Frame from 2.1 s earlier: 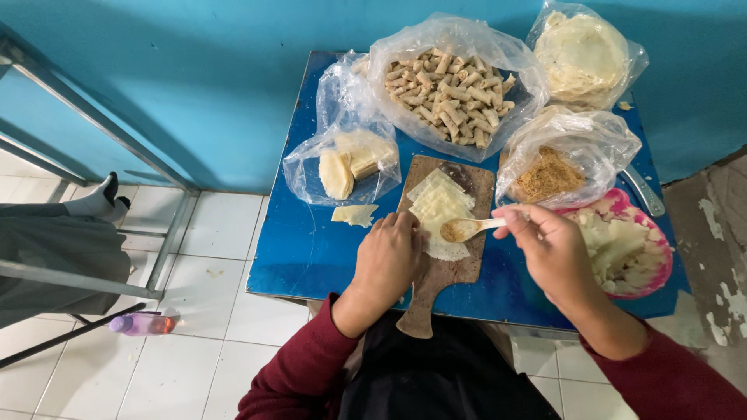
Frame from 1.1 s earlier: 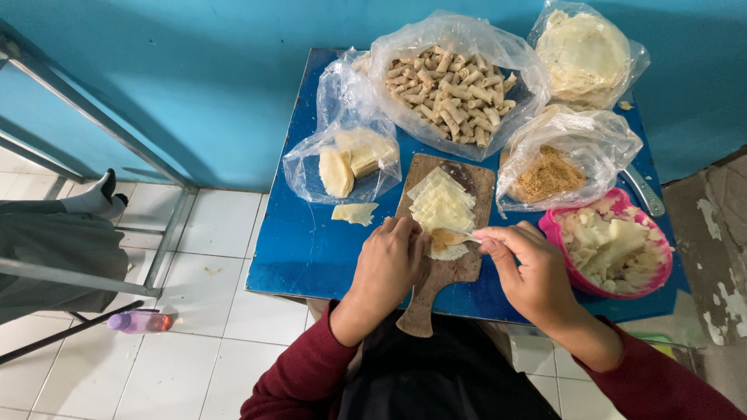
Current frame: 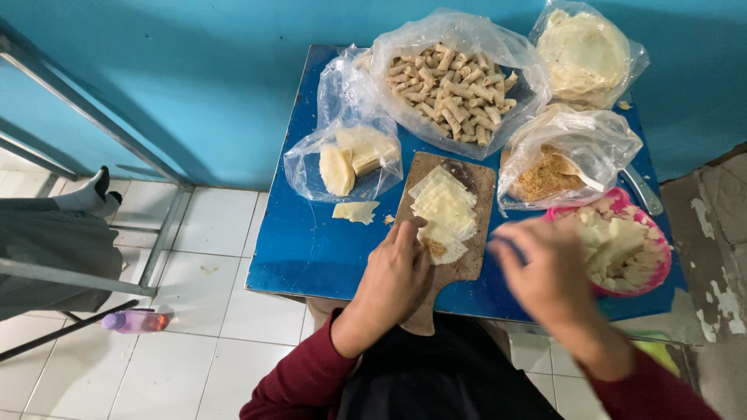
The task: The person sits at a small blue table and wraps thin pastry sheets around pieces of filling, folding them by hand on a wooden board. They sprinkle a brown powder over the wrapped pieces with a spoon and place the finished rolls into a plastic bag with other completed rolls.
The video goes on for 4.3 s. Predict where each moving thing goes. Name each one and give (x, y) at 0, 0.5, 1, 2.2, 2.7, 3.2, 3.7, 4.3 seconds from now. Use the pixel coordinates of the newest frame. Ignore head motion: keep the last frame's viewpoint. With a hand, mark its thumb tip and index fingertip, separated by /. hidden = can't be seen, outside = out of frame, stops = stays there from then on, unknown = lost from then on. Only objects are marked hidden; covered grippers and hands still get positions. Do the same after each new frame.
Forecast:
left hand: (423, 249)/(420, 222) (424, 255)/(427, 218) (426, 260)/(434, 239) (423, 253)/(426, 244) (427, 259)/(425, 252) (425, 258)/(424, 251) (427, 254)/(423, 246) (420, 248)/(426, 232)
right hand: (495, 243)/(503, 230) (456, 256)/(462, 248) (450, 250)/(451, 240) (444, 249)/(446, 242) (443, 257)/(447, 253) (442, 256)/(441, 250) (441, 245)/(439, 241) (447, 249)/(437, 236)

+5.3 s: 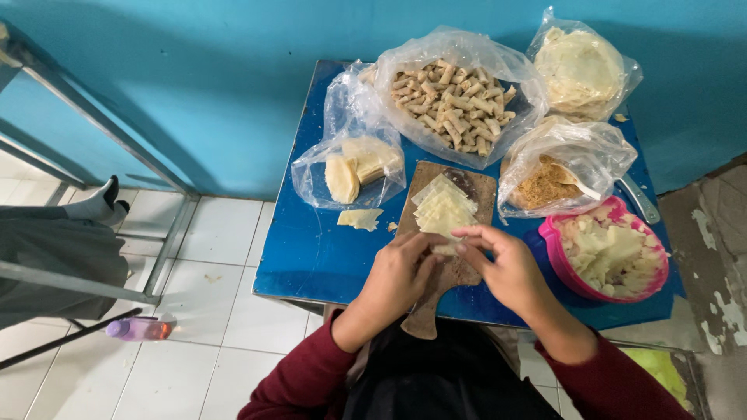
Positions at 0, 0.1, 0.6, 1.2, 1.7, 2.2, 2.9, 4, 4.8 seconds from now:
small white plastic spoon: (580, 186) (580, 186) (582, 176) (584, 166) (581, 137) (573, 148) (594, 143) (586, 157) (539, 187)
thin pastry wrapper: (444, 249) (451, 250) (429, 114) hidden hidden hidden hidden hidden hidden
wooden cutting board with handle: (446, 237) (446, 237) (446, 237) (446, 237) (446, 237) (446, 237) (446, 237) (446, 237) (447, 217)
left hand: (440, 256)/(444, 238) (443, 255)/(444, 241) (428, 125)/(435, 104) (469, 135)/(464, 110) (446, 108)/(424, 79) (447, 89)/(439, 89) (471, 99)/(474, 85) (456, 165)/(464, 148) (424, 279)/(455, 282)
right hand: (461, 250)/(456, 230) (481, 253)/(480, 230) (566, 205)/(576, 175) (577, 177)/(580, 159) (570, 141)/(570, 128) (559, 149)/(562, 143) (594, 138)/(594, 137) (600, 148)/(594, 152) (572, 182)/(558, 182)

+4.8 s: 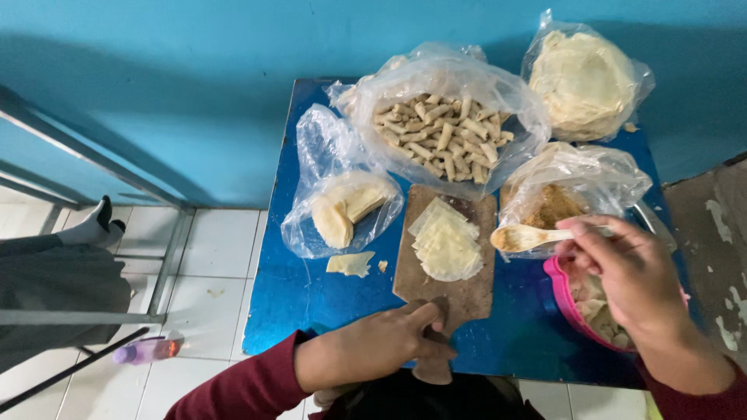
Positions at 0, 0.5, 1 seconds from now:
small white plastic spoon: (544, 236) (475, 254) (586, 211)
left hand: (421, 356)/(455, 360) (434, 279)/(421, 269) (436, 274)/(424, 265)
right hand: (581, 234)/(566, 229) (499, 275)/(492, 260) (586, 234)/(597, 221)

